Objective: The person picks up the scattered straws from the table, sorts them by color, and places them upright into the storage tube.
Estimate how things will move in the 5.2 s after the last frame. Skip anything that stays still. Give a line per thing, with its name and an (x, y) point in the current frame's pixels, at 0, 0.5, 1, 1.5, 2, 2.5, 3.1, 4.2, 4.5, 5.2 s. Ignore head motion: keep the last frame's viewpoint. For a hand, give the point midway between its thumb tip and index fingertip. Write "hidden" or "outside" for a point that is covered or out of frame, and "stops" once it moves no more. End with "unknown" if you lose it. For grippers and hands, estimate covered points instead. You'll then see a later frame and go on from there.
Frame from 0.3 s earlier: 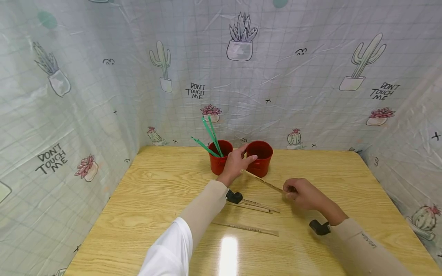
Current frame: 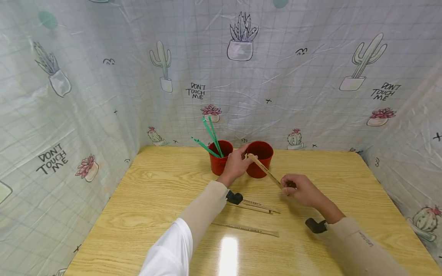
tan paper-wrapped straw: (268, 173) (265, 153) (261, 135) (259, 123) (256, 127) (263, 139) stops
right hand: (282, 190) (270, 174) (261, 157) (259, 145) (257, 148) (259, 149) (256, 185) (253, 211) (255, 213) (259, 212)

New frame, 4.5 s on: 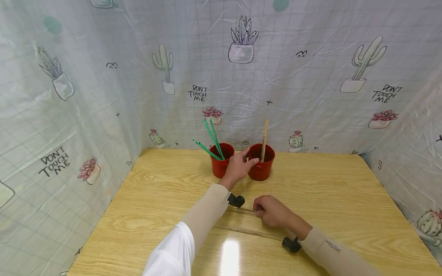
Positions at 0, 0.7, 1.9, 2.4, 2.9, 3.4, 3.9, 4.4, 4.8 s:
tan paper-wrapped straw: (251, 209) (253, 209) (265, 202) (273, 195) (274, 181) (273, 164) (271, 154) (273, 140) (276, 123)
right hand: (255, 214) (259, 213) (280, 209) (286, 205) (281, 194) (274, 179) (270, 169) (270, 152) (269, 136)

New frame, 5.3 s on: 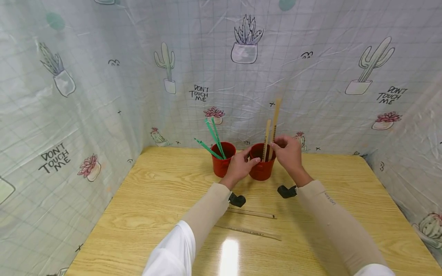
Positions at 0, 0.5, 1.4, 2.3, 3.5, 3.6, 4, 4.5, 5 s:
tan paper-wrapped straw: (275, 129) (274, 133) (264, 141) stops
tan paper-wrapped straw: (250, 213) (250, 213) (250, 213) (250, 213) (251, 219) (253, 221) (258, 219) (267, 193) (269, 157)
right hand: (271, 142) (272, 145) (259, 205) (259, 213) (268, 221) (271, 221) (286, 224) (286, 213) (273, 187)

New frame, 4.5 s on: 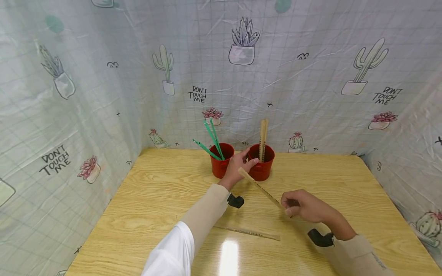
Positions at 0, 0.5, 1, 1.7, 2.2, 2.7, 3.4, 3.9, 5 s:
tan paper-wrapped straw: (265, 192) (267, 157) (274, 129) (263, 127) (264, 124) (254, 134) (261, 142) stops
right hand: (285, 212) (271, 187) (268, 159) (259, 152) (260, 148) (262, 150) (261, 166) (258, 198) (253, 232)

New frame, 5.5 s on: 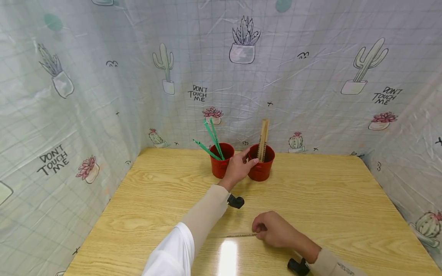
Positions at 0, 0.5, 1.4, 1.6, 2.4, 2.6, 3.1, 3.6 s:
tan paper-wrapped straw: (244, 235) (241, 239) (262, 214) (265, 202) (273, 156) (275, 149) (285, 127) (277, 131)
right hand: (254, 236) (259, 239) (272, 225) (270, 214) (269, 176) (269, 169) (273, 146) (270, 148)

